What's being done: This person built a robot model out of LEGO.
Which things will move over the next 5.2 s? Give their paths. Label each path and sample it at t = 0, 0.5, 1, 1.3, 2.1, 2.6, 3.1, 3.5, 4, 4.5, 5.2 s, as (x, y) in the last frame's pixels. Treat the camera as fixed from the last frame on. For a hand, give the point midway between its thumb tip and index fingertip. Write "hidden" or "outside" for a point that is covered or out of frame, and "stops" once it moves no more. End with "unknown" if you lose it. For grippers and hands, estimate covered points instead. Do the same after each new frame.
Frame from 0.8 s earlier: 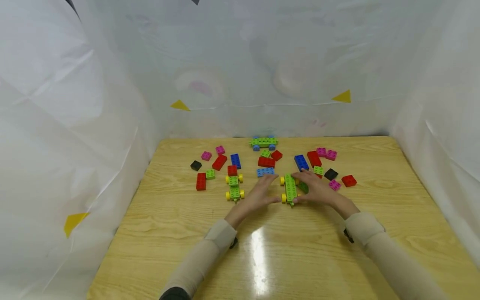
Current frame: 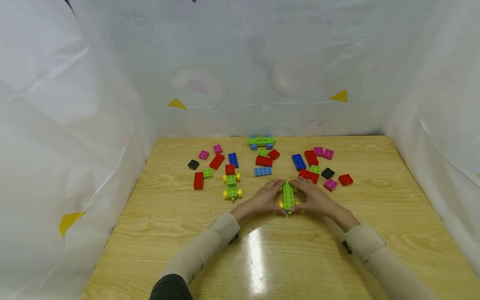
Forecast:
pink square brick: (330, 184) (330, 184) (330, 184) (330, 184) (330, 182) (313, 179) (293, 189) (290, 192) stops
right hand: (292, 196) (292, 198) (308, 184) (324, 182) (331, 183) (313, 180) (294, 189) (291, 192) stops

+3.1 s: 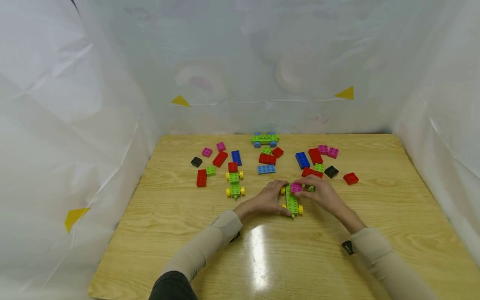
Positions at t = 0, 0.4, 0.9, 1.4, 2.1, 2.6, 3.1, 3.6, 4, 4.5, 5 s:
green rectangular plate: (311, 188) (311, 188) (311, 188) (311, 188) (311, 188) (311, 188) (310, 188) (308, 192) (308, 193) (306, 184) (296, 189)
right hand: (298, 188) (294, 191) (294, 191) (294, 191) (293, 193) (299, 185) (314, 187) (310, 194) (309, 193) (307, 187) (298, 190)

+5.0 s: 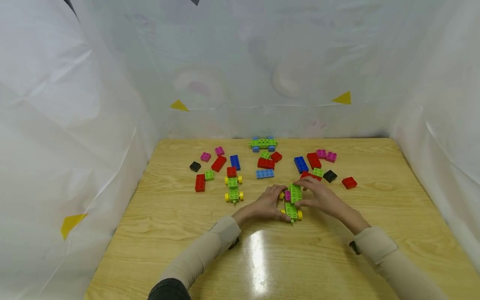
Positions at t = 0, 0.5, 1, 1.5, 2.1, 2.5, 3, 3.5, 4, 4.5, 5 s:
right hand: (297, 194) (292, 196) (291, 196) (291, 197) (291, 197) (291, 197) (291, 196) (299, 186) (348, 178) (351, 185) (350, 187)

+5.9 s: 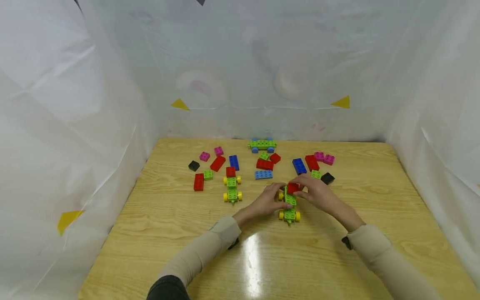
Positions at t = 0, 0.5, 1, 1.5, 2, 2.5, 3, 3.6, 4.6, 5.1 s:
green car base with yellow wheels: (289, 210) (288, 210) (288, 210) (289, 211) (289, 210) (289, 211) (289, 211) (304, 210) (317, 207) (318, 207)
green rectangular plate: (289, 197) (289, 199) (290, 199) (290, 198) (290, 199) (290, 199) (291, 200) (305, 199) (318, 195) (320, 195)
red square brick: (293, 188) (291, 189) (290, 188) (290, 189) (290, 188) (290, 189) (291, 189) (304, 188) (318, 185) (320, 184)
left hand: (293, 194) (292, 194) (292, 194) (292, 196) (293, 194) (293, 195) (292, 195) (284, 191) (269, 170) (267, 174)
right hand: (295, 189) (292, 190) (291, 190) (291, 190) (290, 191) (291, 190) (291, 190) (305, 189) (319, 185) (321, 182)

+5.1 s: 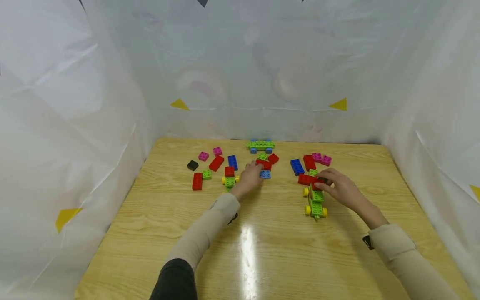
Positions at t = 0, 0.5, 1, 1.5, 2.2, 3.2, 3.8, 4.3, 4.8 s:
light blue rectangular plate: (263, 174) (263, 180) (263, 183) (264, 187) (264, 188) (262, 189) stops
red rectangular brick: (306, 180) (306, 180) (306, 180) (306, 180) (306, 176) (296, 169) (274, 183) (271, 190) (272, 190)
left hand: (266, 174) (264, 179) (264, 183) (266, 189) (266, 189) (264, 190) stops
right hand: (318, 181) (319, 172) (320, 176) (319, 177) (310, 177) (300, 170) (275, 185) (271, 191) (271, 191)

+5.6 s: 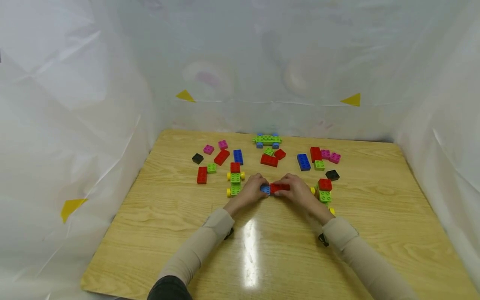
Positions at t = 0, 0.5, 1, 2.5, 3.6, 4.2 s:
left hand: (272, 191) (272, 191) (272, 191) (272, 191) (204, 171) (200, 173)

